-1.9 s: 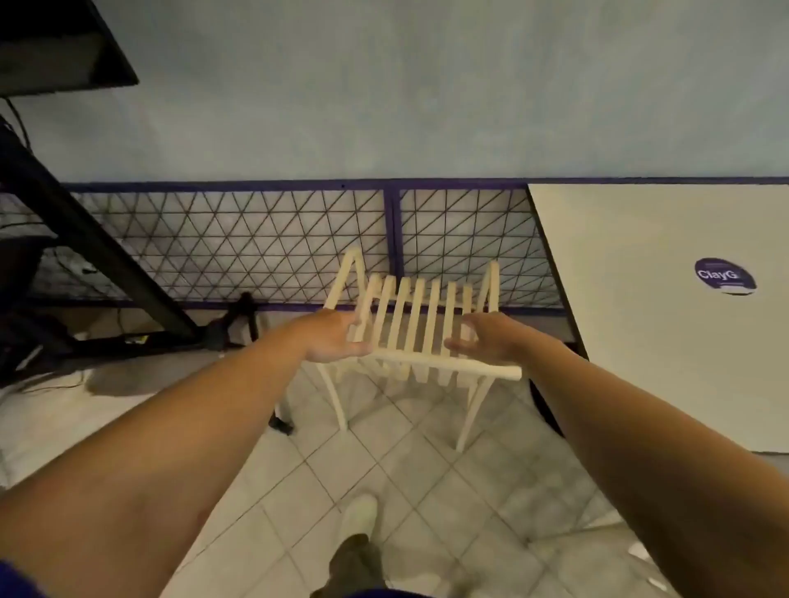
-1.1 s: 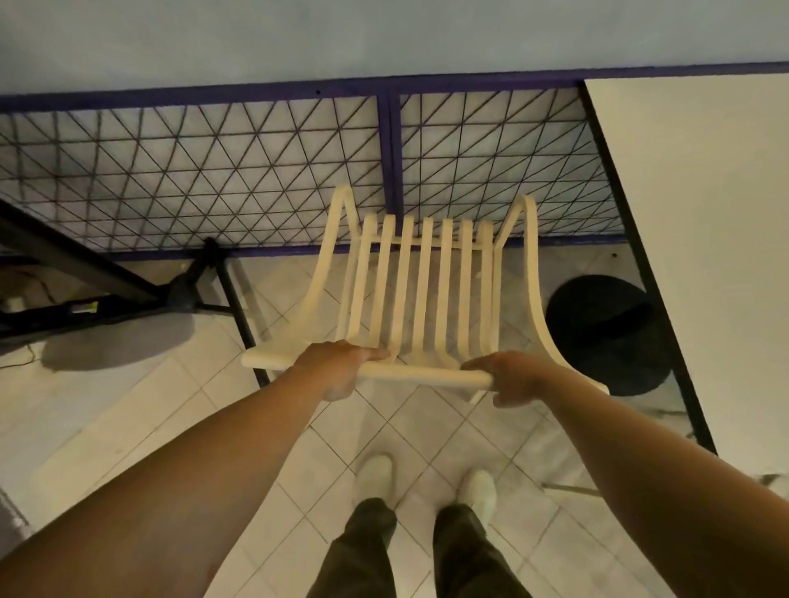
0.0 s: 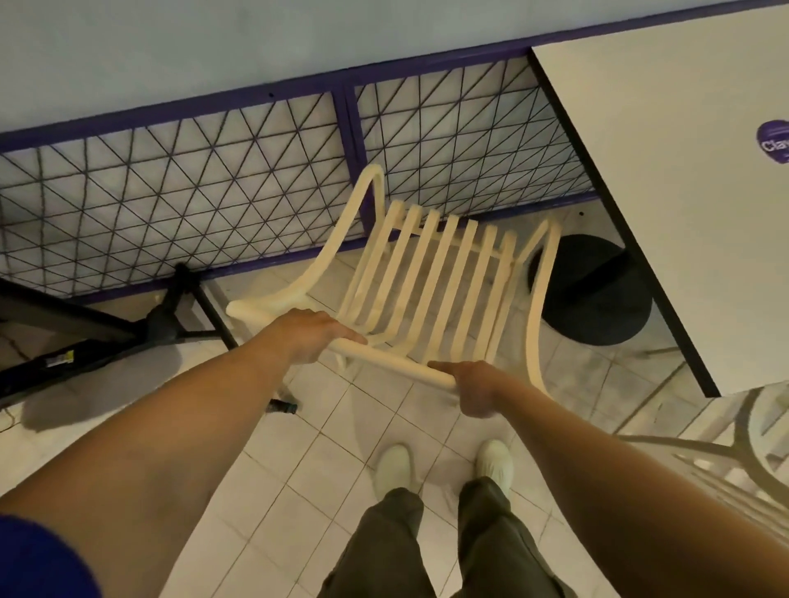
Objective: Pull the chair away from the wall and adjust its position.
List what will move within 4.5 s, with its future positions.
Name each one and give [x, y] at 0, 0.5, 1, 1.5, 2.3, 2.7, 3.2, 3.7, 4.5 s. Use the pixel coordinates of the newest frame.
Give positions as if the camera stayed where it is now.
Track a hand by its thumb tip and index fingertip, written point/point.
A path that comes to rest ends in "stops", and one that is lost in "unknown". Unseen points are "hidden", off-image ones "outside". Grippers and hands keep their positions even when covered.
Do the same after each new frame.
cream slatted armchair: [423, 308] [419, 307] [434, 317] [421, 306] [411, 300] [406, 298] [409, 301] [406, 303] [373, 283]
left hand: [312, 340]/[366, 334] [320, 321]/[359, 318] [329, 328]/[313, 301] [344, 310]/[335, 308] [323, 302]/[320, 285] [317, 277]/[320, 263] [325, 262]/[321, 248] [322, 265]/[292, 237] [292, 245]/[279, 201]
right hand: [461, 402]/[428, 359] [438, 403]/[416, 359] [445, 410]/[422, 363] [445, 409]/[424, 359] [408, 405]/[394, 350] [377, 391]/[377, 338] [363, 384]/[371, 334] [358, 390]/[373, 339] [314, 366]/[328, 311]

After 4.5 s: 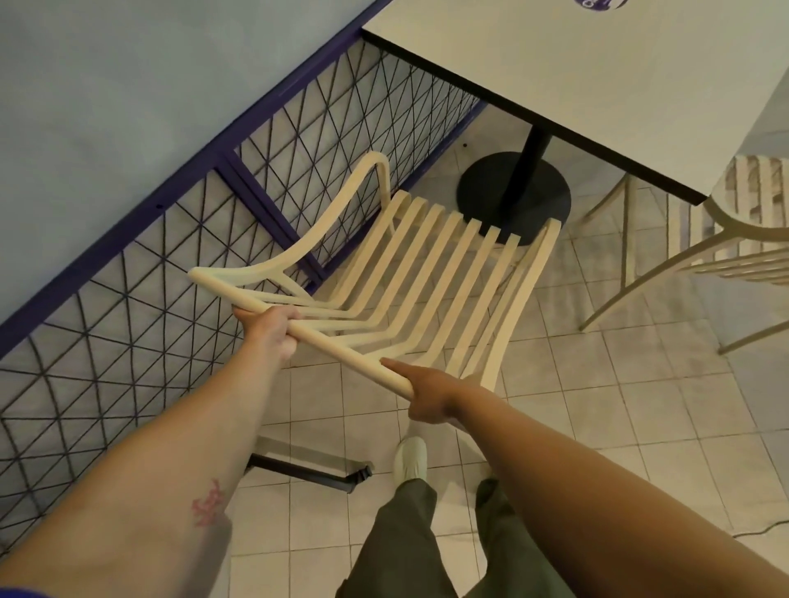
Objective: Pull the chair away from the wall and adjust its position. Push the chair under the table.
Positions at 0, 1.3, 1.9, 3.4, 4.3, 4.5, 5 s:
cream slatted armchair: [401, 303] [380, 301] stops
left hand: [302, 324]/[254, 295] [263, 319]/[226, 283] [268, 321]/[233, 287] [275, 325]/[241, 290] [322, 349]/[320, 318] [380, 390]/[383, 356] [451, 413]/[447, 380]
right hand: [412, 411]/[382, 356] [353, 416]/[334, 359] [354, 419]/[332, 358] [368, 429]/[343, 365] [379, 407]/[382, 370] [413, 399]/[415, 367] [507, 418]/[514, 387]

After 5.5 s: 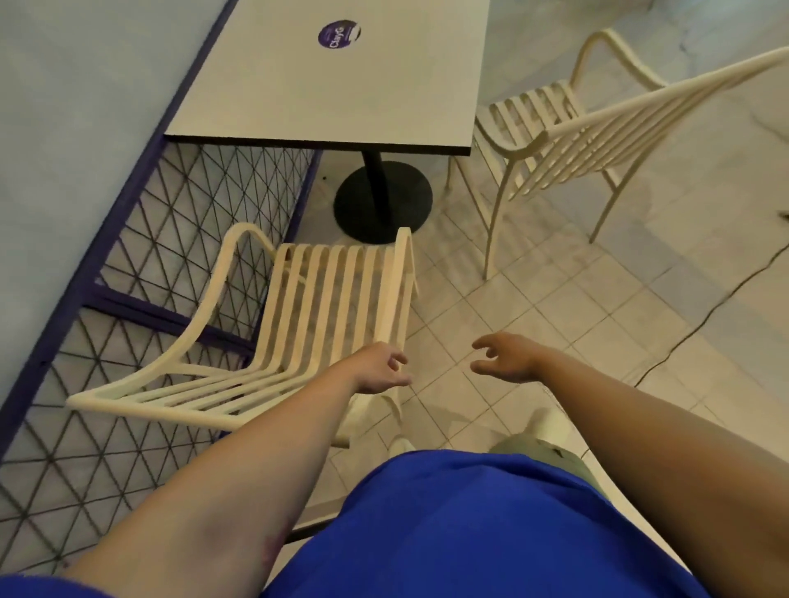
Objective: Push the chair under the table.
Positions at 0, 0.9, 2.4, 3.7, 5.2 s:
cream slatted armchair: [561, 142] [561, 142] [561, 142] [550, 159] [552, 165]
left hand: [414, 380]/[406, 359] [622, 296]/[601, 286] [670, 64]/[641, 66] [622, 127]/[632, 109] [673, 127]/[662, 109]
right hand: [470, 367]/[475, 345] [689, 285]/[678, 272] [696, 57]/[667, 59] [714, 90]/[668, 97] [741, 59]/[700, 72]

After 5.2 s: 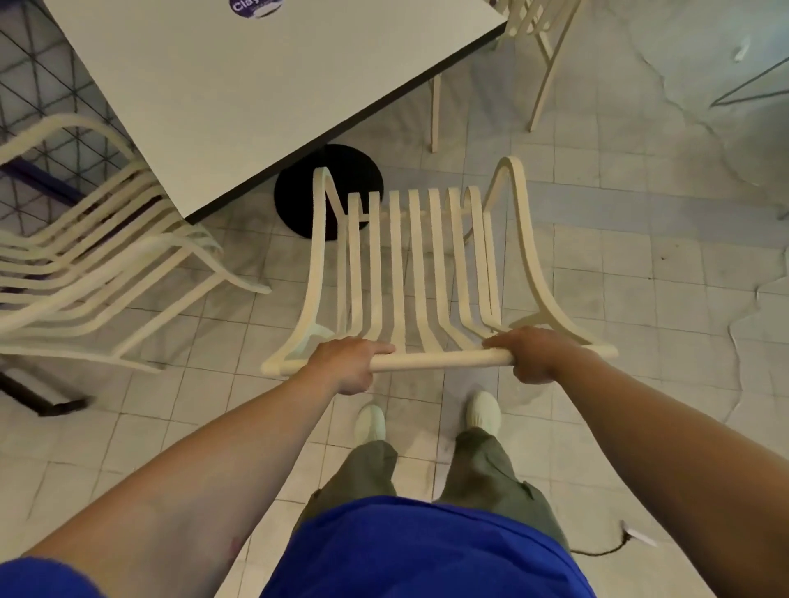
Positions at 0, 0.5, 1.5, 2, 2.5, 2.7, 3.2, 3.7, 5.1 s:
cream slatted armchair: [419, 290] [429, 288] [438, 297] [437, 304] [458, 295] [465, 294] [487, 284] [479, 288] [504, 301]
left hand: [365, 369]/[396, 341] [356, 369]/[397, 340] [423, 402]/[437, 360] [418, 402]/[437, 361] [411, 400]/[438, 359] [422, 403]/[448, 360] [464, 390]/[482, 347] [466, 389]/[481, 349] [491, 423]/[513, 365]
right hand: [518, 367]/[482, 341] [522, 367]/[476, 339] [565, 329]/[517, 314] [568, 331]/[533, 317] [574, 328]/[550, 329] [582, 322]/[557, 325] [610, 295]/[577, 300] [609, 295]/[568, 297] [634, 313]/[591, 312]

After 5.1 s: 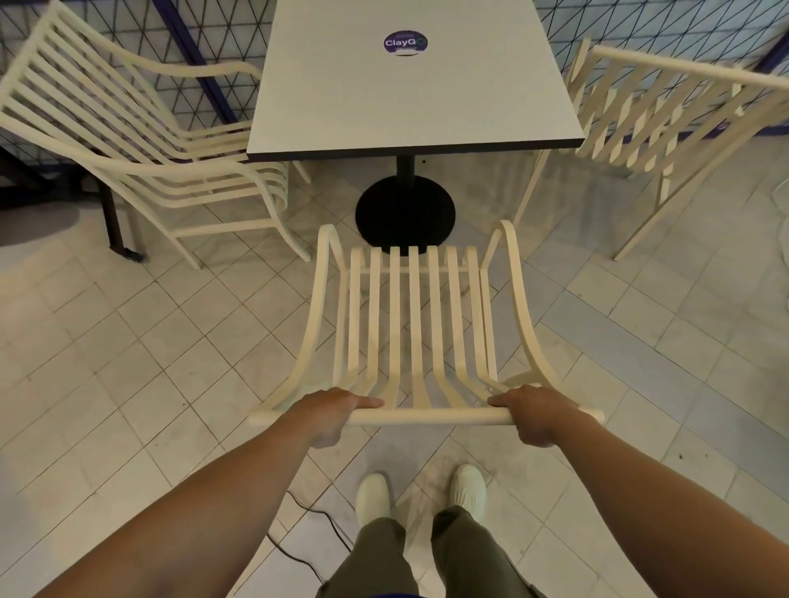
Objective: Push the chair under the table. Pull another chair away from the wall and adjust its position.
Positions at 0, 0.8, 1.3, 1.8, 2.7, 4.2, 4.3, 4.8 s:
cream slatted armchair: [415, 343] [417, 338] [414, 340] [418, 320] stops
left hand: [328, 425]/[382, 395] [332, 409]/[380, 385] [331, 417]/[378, 393] [368, 428]/[373, 385] [410, 372]/[404, 340] [767, 363]/[729, 342] [763, 336]/[726, 318] [770, 204]/[738, 200]
right hand: [519, 427]/[486, 404] [517, 418]/[485, 401] [518, 421]/[485, 402] [493, 423]/[481, 388] [492, 373]/[500, 345] outside outside outside

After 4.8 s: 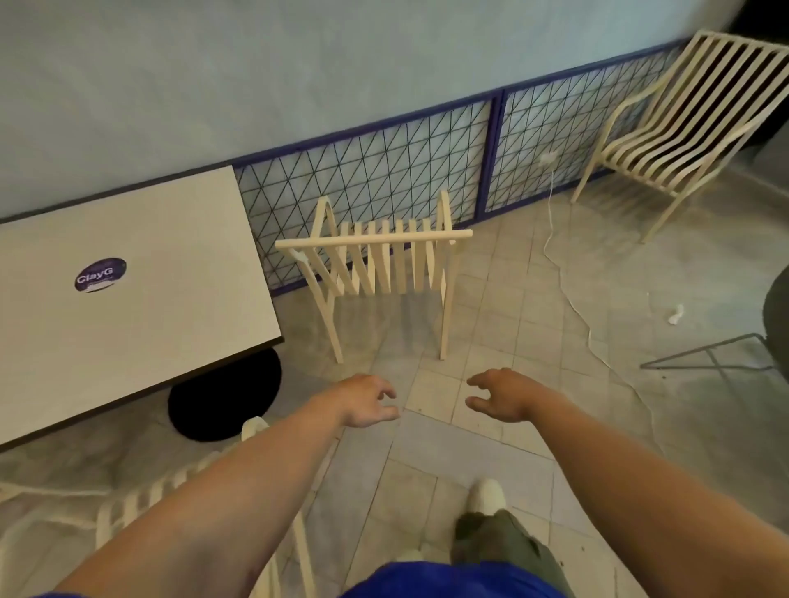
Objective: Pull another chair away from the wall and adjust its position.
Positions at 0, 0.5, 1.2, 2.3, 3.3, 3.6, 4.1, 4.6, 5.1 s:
cream slatted armchair: [380, 261] [380, 261] [380, 261] [382, 253] [391, 261] [397, 260] stops
left hand: [400, 409]/[392, 394] [416, 311]/[403, 306] [370, 243]/[364, 236] [331, 260]/[358, 249] [365, 279]/[387, 263] [381, 277]/[402, 259] stops
right hand: [466, 398]/[470, 377] [469, 286]/[465, 277] [420, 231]/[419, 227] [414, 255]/[399, 251] [450, 248]/[429, 248] [463, 242]/[440, 243] [461, 242]/[442, 245] [470, 241]/[445, 240] [474, 242]/[444, 240]

